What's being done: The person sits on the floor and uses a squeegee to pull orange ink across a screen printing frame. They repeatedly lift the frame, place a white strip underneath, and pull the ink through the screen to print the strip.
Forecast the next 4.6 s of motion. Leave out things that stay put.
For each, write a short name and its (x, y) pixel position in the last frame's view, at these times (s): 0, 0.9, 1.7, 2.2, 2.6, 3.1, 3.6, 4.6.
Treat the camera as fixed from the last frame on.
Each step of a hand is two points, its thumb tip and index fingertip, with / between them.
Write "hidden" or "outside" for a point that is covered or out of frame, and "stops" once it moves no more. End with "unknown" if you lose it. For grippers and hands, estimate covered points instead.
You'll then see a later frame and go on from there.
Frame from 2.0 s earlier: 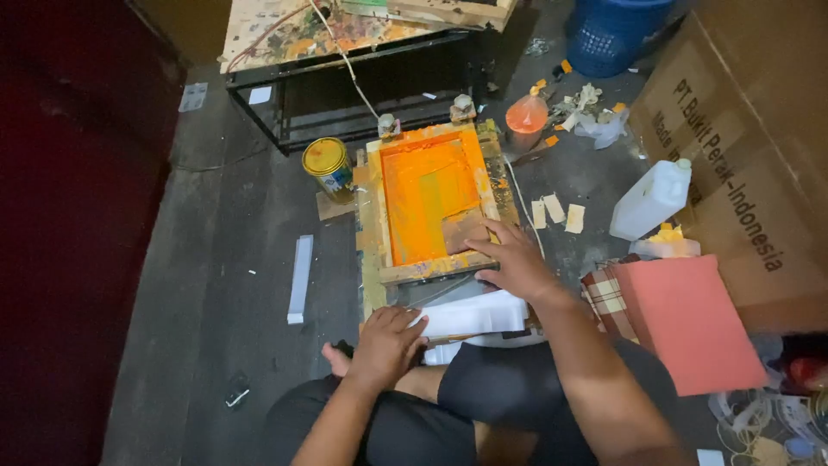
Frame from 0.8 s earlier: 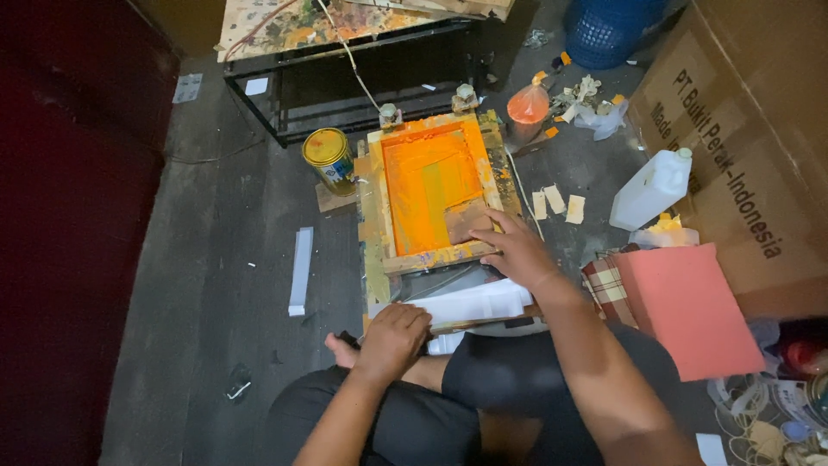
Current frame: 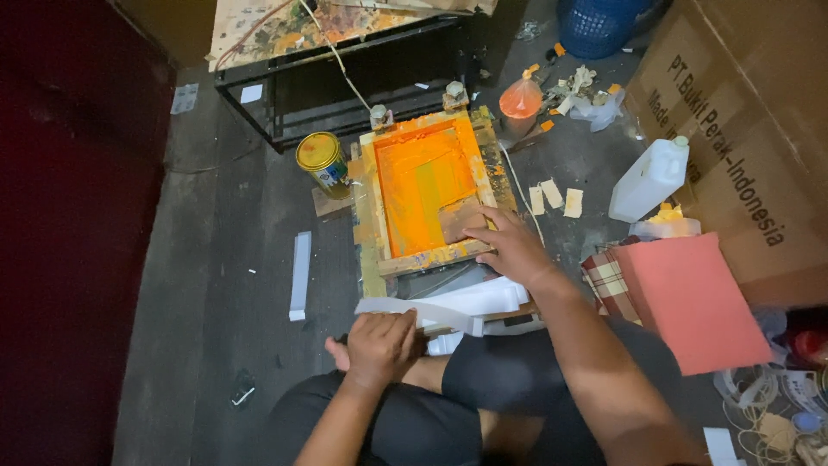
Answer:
wooden screen printing frame with orange ink: (428, 192) (429, 185) (402, 128) (402, 121) (400, 121) (394, 116) stops
white strip: (419, 312) (393, 299) (380, 294) (392, 278) (428, 220) (434, 211) stops
left hand: (413, 322)/(415, 316) (390, 304)/(392, 292) (379, 305)/(381, 293) (389, 290)/(388, 272) (421, 225)/(420, 204) (435, 215)/(432, 201) (441, 251)/(439, 230) (441, 254)/(440, 233)
right hand: (479, 258)/(462, 232) (481, 246)/(465, 223) (458, 125)/(443, 107) (455, 113)/(440, 99) (451, 108)/(443, 94) (448, 99)/(439, 86) stops

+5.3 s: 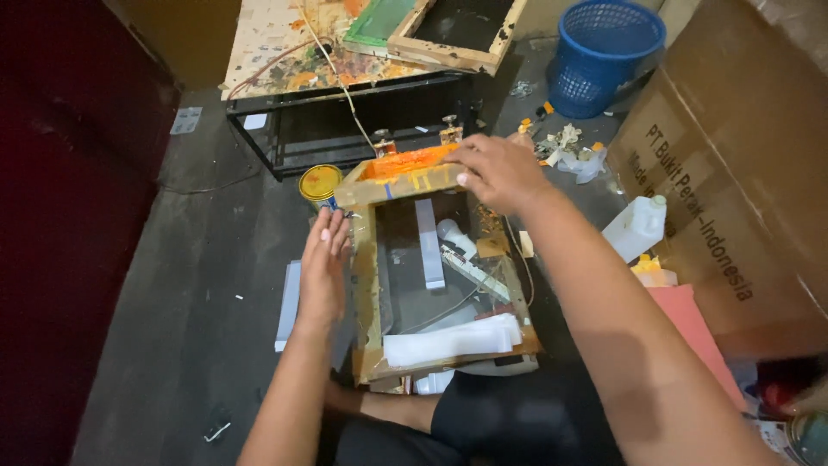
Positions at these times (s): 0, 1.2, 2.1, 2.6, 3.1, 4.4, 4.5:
wooden screen printing frame with orange ink: (411, 171) (426, 222) (427, 229) stops
small wooden squeegee: hidden (458, 243) (459, 255) (457, 258) (458, 258) (435, 262) (434, 260)
left hand: (326, 232)/(323, 211) (359, 306)/(367, 285) (371, 307)/(379, 297) (368, 302)/(377, 299) (369, 299)/(378, 300) (376, 307)/(375, 301) (377, 307)/(375, 303)
right hand: (459, 172)/(447, 159) (473, 276)/(460, 255) (475, 292)/(463, 270) (473, 276)/(455, 256) (477, 271)/(469, 260) (433, 269)/(435, 260) (433, 265)/(434, 255)

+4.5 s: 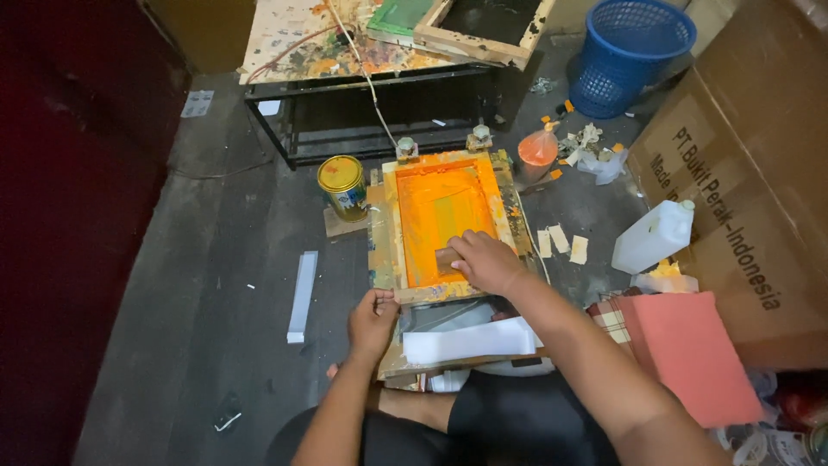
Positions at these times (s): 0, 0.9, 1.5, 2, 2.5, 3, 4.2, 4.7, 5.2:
small wooden squeegee: (454, 258) (434, 189) (447, 245) (451, 259) (439, 194) (441, 216) (441, 200) (443, 221) (454, 259)
right hand: (454, 262)/(455, 253) (441, 196)/(429, 184) (446, 252)/(449, 245) (452, 266)/(451, 252) (436, 199)/(436, 188) (437, 220)/(442, 214) (435, 205)/(438, 195) (440, 228)/(439, 220) (454, 264)/(449, 257)

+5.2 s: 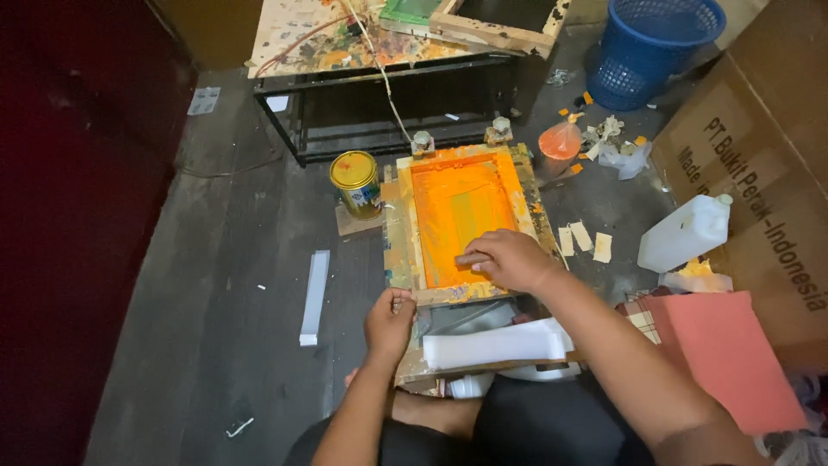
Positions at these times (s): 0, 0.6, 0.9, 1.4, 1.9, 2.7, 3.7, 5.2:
small wooden squeegee: (474, 260) (473, 259) (473, 258) (475, 258) (462, 225) (457, 198) (467, 251) (475, 262)
right hand: (474, 265)/(468, 258) (476, 262)/(469, 255) (475, 261)/(469, 255) (472, 262)/(467, 257) (460, 223)/(457, 213) (457, 205)/(456, 200) (464, 249)/(459, 239) (473, 262)/(470, 257)

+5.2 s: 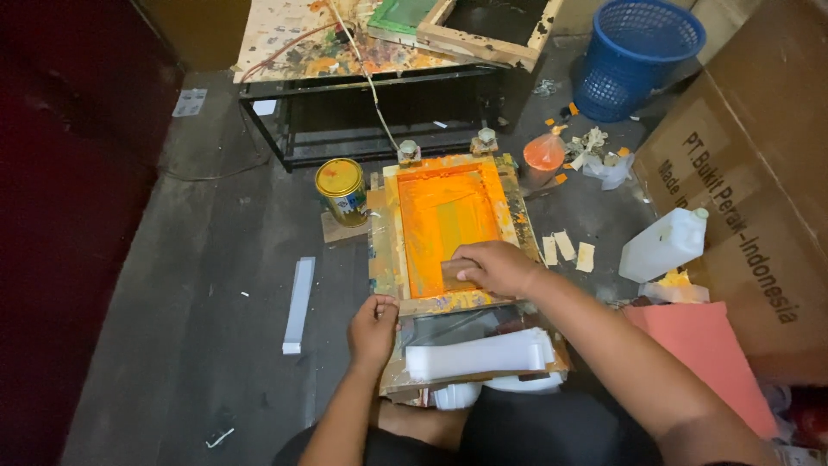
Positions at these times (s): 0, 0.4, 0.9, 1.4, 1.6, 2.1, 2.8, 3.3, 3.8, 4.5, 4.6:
small wooden squeegee: (461, 273) (449, 221) (445, 191) (454, 246) (457, 277) (448, 236) (441, 195) (453, 250) (451, 267) (443, 193) (444, 204)
right hand: (458, 273)/(456, 268) (445, 218)/(443, 213) (442, 193)/(448, 192) (452, 255)/(452, 246) (456, 283)/(453, 275) (443, 231)/(440, 226) (437, 202)/(441, 197) (451, 258)/(450, 249) (449, 265)/(447, 259) (439, 199)/(442, 190) (441, 211)/(442, 203)

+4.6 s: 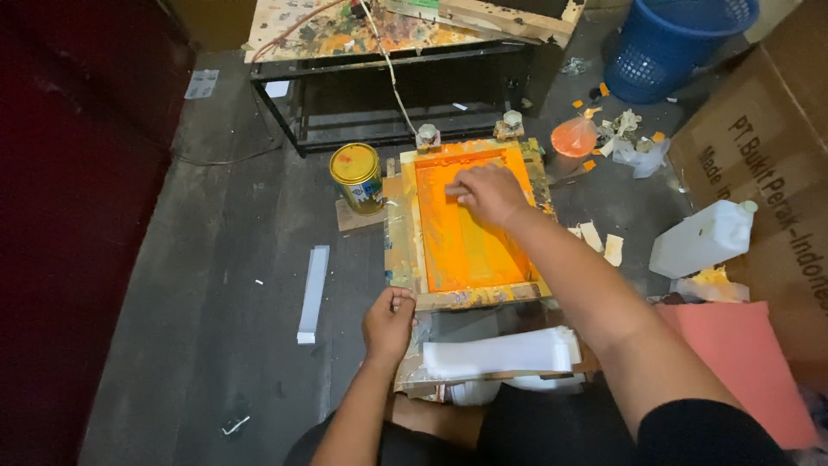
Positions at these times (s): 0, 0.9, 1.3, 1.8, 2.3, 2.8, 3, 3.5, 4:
small wooden squeegee: (462, 192) (474, 259) (460, 185) (465, 221) (476, 275) (475, 279) (477, 282) (531, 274) (533, 273)
right hand: (459, 199)/(460, 190) (470, 256)/(468, 250) (456, 185)/(454, 180) (461, 230)/(461, 219) (469, 281)/(470, 273) (472, 284)/(469, 277) (478, 286)/(468, 277) (545, 280)/(529, 272) (537, 299)/(524, 279)

